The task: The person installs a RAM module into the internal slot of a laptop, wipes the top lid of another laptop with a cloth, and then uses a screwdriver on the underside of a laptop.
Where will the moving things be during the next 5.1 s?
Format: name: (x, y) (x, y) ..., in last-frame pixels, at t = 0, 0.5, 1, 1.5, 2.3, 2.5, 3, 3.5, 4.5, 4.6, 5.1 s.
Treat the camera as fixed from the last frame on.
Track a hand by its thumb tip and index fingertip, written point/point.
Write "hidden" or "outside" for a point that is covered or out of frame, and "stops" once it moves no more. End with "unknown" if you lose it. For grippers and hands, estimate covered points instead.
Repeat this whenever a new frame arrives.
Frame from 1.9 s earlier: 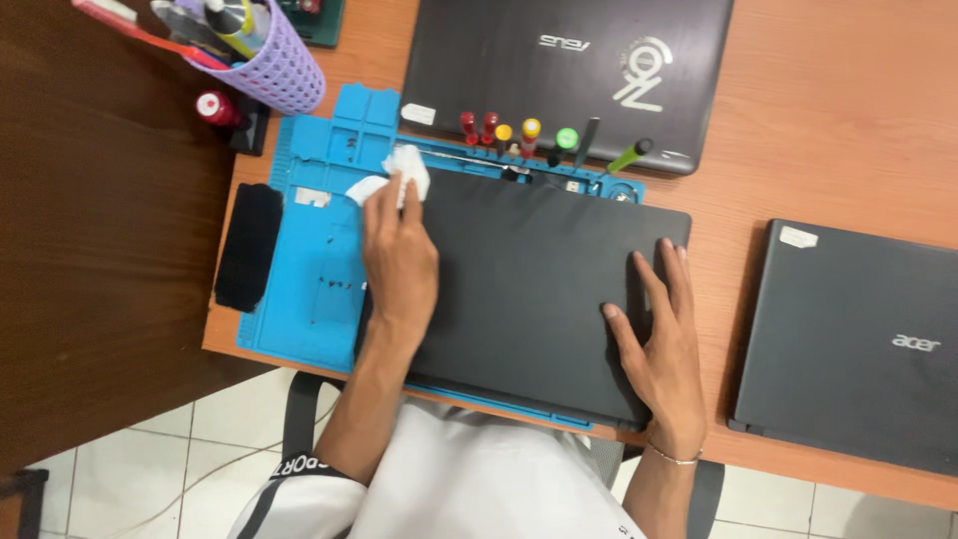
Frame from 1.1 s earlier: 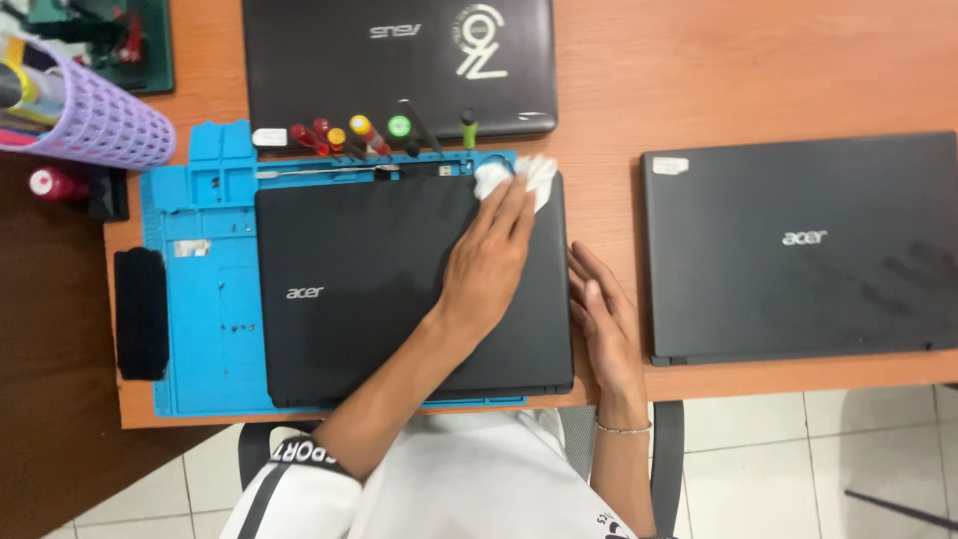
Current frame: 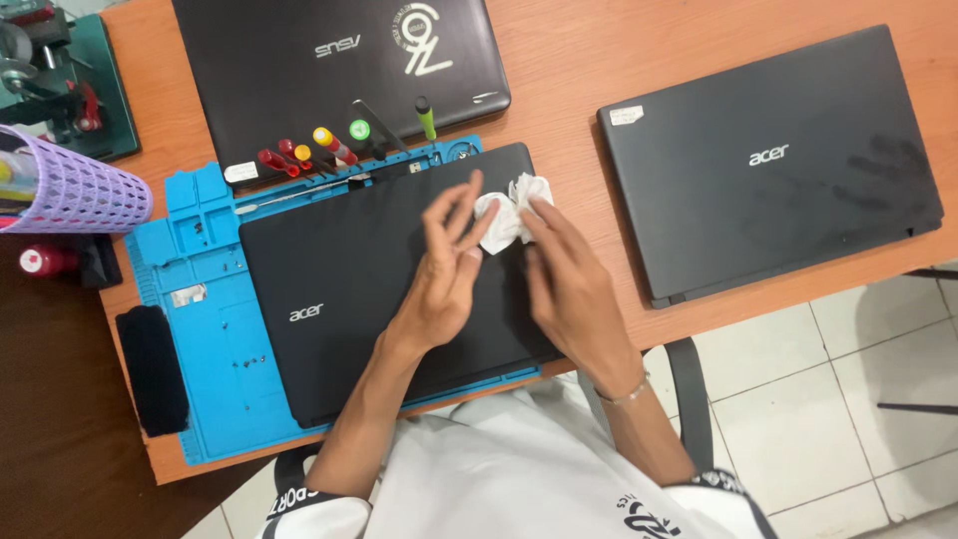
crumpled white cloth: (513, 211) (479, 273) (523, 249) (521, 239) (528, 266) (546, 323) (552, 346) (497, 362) (506, 331) (494, 330) (478, 291)
left hand: (468, 250)/(466, 188) (371, 257)/(375, 222) (368, 252)/(380, 229) (367, 249)/(379, 230) (368, 253)/(380, 236) stops
right hand: (534, 256)/(529, 215) (512, 318)/(465, 278) (542, 311)/(511, 246) (539, 292)/(517, 233) (557, 309)/(522, 269) (573, 355)/(541, 327) (561, 367)/(537, 353) (505, 386)/(479, 372) (534, 360)/(503, 346) (519, 360)/(482, 337) (466, 355)/(465, 299)

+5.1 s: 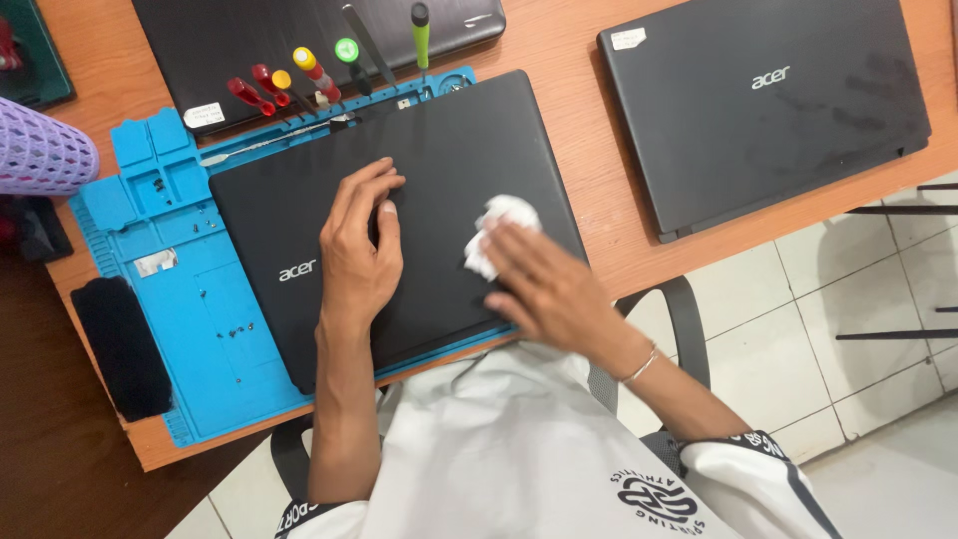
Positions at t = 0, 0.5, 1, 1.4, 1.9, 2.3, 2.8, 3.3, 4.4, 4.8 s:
crumpled white cloth: (500, 234) (518, 273) (499, 251) (528, 268) (547, 246) (500, 77) (464, 148) (442, 199) (250, 208) (283, 303)
left hand: (385, 202)/(399, 181) (387, 203)/(398, 182) (385, 205)/(396, 182) (385, 204)/(397, 183) (384, 203)/(396, 183) (378, 205)/(389, 181) (296, 249)/(302, 226) (220, 300)/(228, 275) (193, 338)/(204, 317) (187, 354)/(197, 334)
right hand: (492, 302)/(488, 243) (506, 331)/(506, 281) (490, 320)/(488, 260) (501, 343)/(509, 269) (497, 327)/(528, 243) (457, 164)/(488, 72) (452, 240)/(451, 152) (441, 288)/(426, 203) (287, 296)/(239, 219) (327, 383)/(267, 318)

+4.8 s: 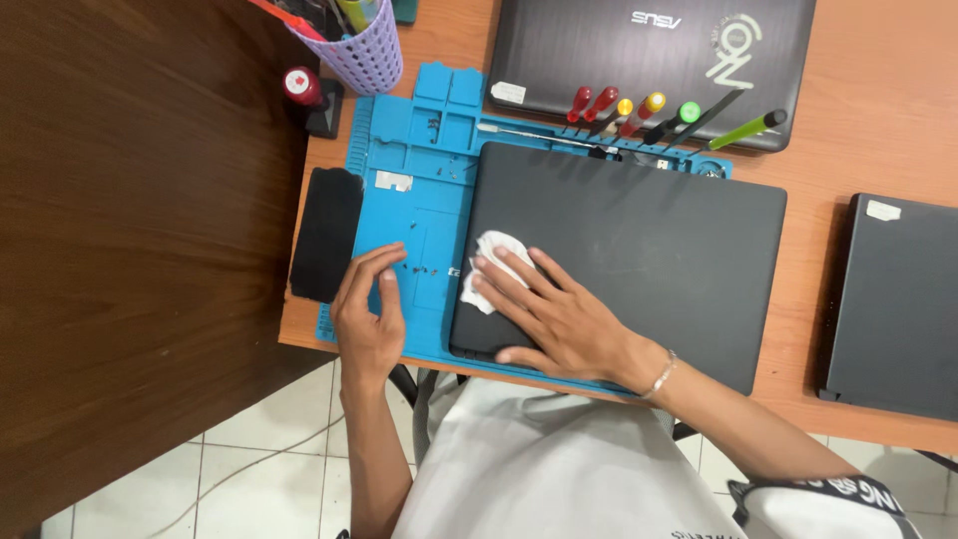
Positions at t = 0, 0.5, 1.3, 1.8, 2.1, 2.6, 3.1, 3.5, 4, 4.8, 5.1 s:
crumpled white cloth: (495, 269) (462, 283) (466, 318) (670, 334) (737, 334) (547, 261) (577, 270) (747, 279) (558, 219) (524, 181) (485, 282)
left hand: (388, 266)/(402, 253) (386, 279)/(399, 264) (397, 287)/(410, 273) (428, 273)/(442, 261) (441, 273)/(457, 262) (415, 277)/(429, 266) (409, 273)/(422, 260) (426, 266)/(440, 253) (412, 267)/(427, 252) (391, 262)/(406, 251) (384, 259)/(401, 249)
right hand: (494, 358)/(474, 275) (472, 367)/(447, 293) (475, 398)/(448, 332) (627, 402)/(650, 334) (650, 377)/(721, 327) (488, 346)/(531, 260) (542, 345)/(556, 272) (663, 310)/(730, 264) (496, 291)/(540, 216) (490, 261)/(501, 182) (473, 372)/(458, 291)

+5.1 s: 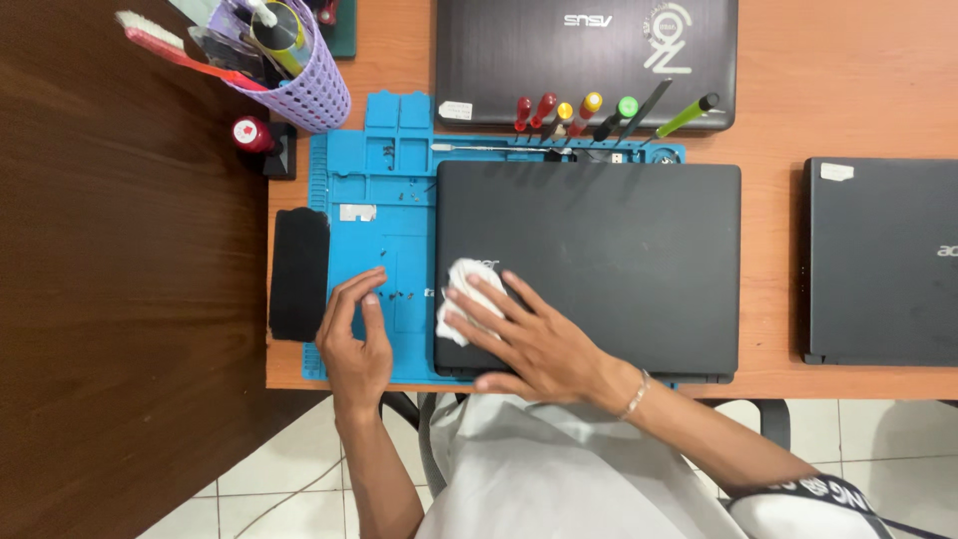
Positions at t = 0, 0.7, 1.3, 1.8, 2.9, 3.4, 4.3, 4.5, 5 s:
crumpled white cloth: (470, 298) (469, 221) (731, 220) (595, 283) (438, 306) (461, 265) (385, 97) (367, 90) (367, 90)
left hand: (368, 290)/(384, 277) (363, 289)/(377, 271) (404, 279)/(418, 265) (419, 274)/(434, 257) (403, 299)/(416, 285) (403, 293)/(410, 267) (375, 105)/(362, 64) (403, 148)/(388, 108) (524, 235)/(510, 177)
right hand: (471, 388)/(444, 311) (461, 302)/(449, 225) (686, 258)/(744, 206) (594, 350)/(610, 279) (441, 395)/(444, 314) (488, 293)/(463, 263) (580, 258)/(591, 196) (652, 220)/(702, 172) (648, 242)/(700, 185)

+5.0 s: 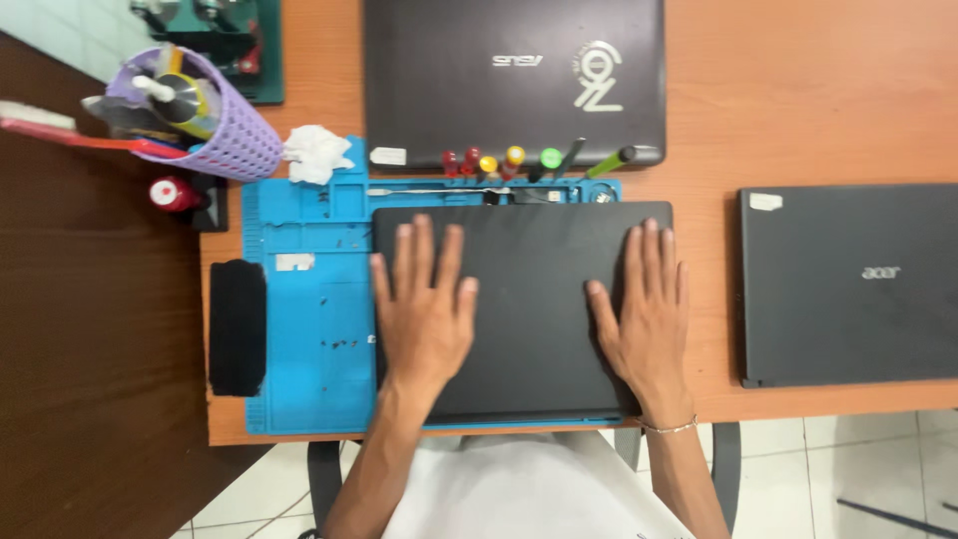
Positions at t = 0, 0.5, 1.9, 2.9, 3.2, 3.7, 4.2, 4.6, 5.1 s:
black Acer laptop with side logo: (525, 311) (532, 311) (767, 329) (941, 88) (939, 22) (903, 36) (864, 54) (848, 54) (825, 84)
black Acer laptop with centre logo and sticker: (867, 283) (867, 283) (867, 283) (867, 283) (867, 283) (867, 283) (867, 283) (867, 283) (836, 276)
left hand: (471, 284)/(451, 230) (419, 301)/(377, 282) (686, 276)/(669, 259) (930, 38)/(846, 35) outside outside outside/(797, 9) (780, 73)/(766, 77) (764, 241)/(741, 224)
right hand: (592, 284)/(637, 228) (659, 279)/(669, 282) (950, 345)/(892, 341) outside outside outside outside outside outside

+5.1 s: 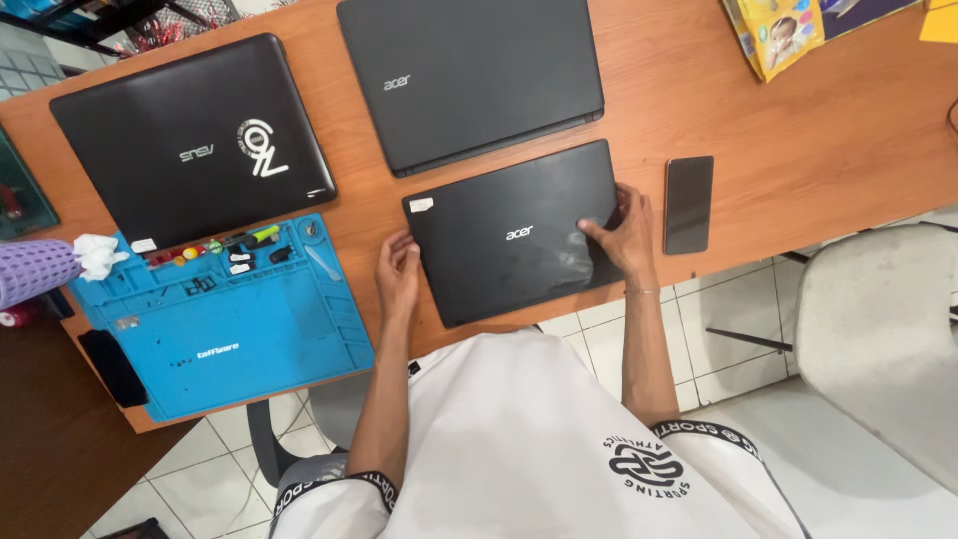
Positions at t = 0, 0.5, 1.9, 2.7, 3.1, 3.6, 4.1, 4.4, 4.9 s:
black Acer laptop with centre logo and sticker: (519, 235) (524, 242) (450, 308) (378, 320) (347, 399) (344, 371) (359, 348) (353, 356) (355, 340)
left hand: (416, 246)/(407, 230) (452, 271)/(427, 267) (354, 338)/(352, 317) (287, 355)/(269, 330) (207, 441)/(245, 410) (255, 420)/(233, 360) (282, 374)/(271, 340) (277, 368)/(268, 341) (275, 349)/(272, 331)
right hand: (578, 223)/(617, 182) (582, 243)/(627, 218) (555, 269)/(554, 264) (487, 295)/(485, 290) (464, 335)/(441, 335) (448, 333)/(447, 273) (444, 319)/(452, 277) (429, 322)/(437, 280) (432, 305)/(434, 272)

